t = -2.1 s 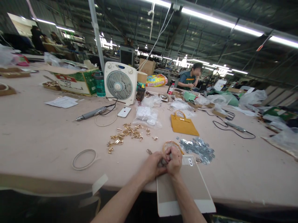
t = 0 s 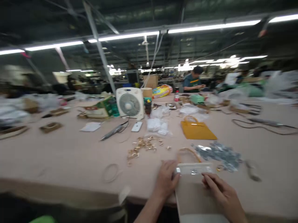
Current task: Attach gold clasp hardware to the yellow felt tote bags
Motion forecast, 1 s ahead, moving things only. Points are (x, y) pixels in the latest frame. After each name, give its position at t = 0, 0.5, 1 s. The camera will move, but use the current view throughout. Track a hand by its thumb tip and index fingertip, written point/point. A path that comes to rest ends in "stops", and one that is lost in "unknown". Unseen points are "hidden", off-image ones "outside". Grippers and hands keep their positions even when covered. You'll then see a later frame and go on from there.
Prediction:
strip of white tape: (124, 195) (124, 195) (115, 208)
left hand: (177, 176)/(179, 164) (126, 195)/(126, 193) (110, 197)/(111, 210)

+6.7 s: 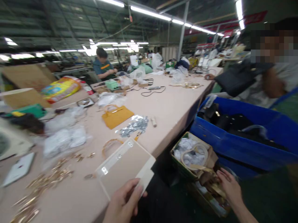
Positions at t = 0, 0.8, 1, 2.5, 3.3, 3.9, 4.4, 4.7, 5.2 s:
beige-backed tote bag panel: (126, 170) (100, 180) (100, 182) (111, 179) (112, 178) (101, 188) stops
strip of white tape: hidden (113, 197) (113, 201) (104, 190) (101, 189) (95, 198) outside outside (91, 206)
left hand: (143, 185)/(143, 185) (112, 201)/(118, 184) (111, 199)/(121, 196) (102, 188)/(110, 187) (98, 190)/(105, 177) (94, 200)/(98, 177) (93, 202)/(100, 186) (95, 198)/(102, 198) (93, 194)/(98, 197)
right hand: (218, 171)/(217, 169) (118, 196)/(115, 200) (118, 195)/(113, 200) (120, 148)/(120, 149) (118, 153)/(115, 147) (98, 185)/(91, 183) (101, 191)/(98, 196) (103, 189)/(102, 193) (106, 175)/(104, 180)

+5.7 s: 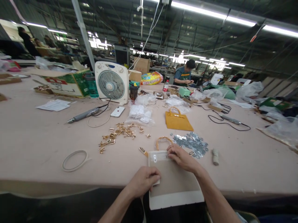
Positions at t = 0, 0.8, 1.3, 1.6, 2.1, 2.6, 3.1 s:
strip of white tape: (155, 183) (154, 178) (141, 211) (136, 215) (139, 205) (151, 185) (153, 189)
left hand: (159, 179)/(160, 182) (159, 171)/(160, 173) (155, 180)/(157, 160) (151, 184)/(157, 162) (155, 181)/(160, 180) (157, 179)/(160, 180) (157, 185)/(160, 186)
right hand: (169, 155)/(170, 158) (167, 153)/(164, 150) (171, 151)/(170, 147) (155, 180)/(149, 175) (160, 177)/(157, 179) (160, 178)/(157, 181) (158, 155)/(158, 156)

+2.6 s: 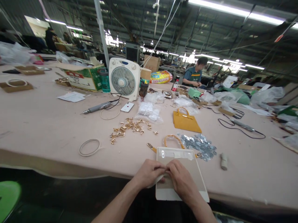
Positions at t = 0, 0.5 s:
right hand: (169, 172)/(166, 174) (168, 150)/(167, 152)

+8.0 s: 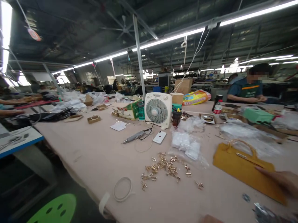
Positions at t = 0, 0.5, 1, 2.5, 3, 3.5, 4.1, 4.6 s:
yellow felt tote bag panel: hidden hidden (263, 205) hidden hidden hidden outside outside
thin tape roll: (123, 189) (123, 189) (123, 189) (123, 189) (123, 189) (121, 190) (130, 205) (131, 202)

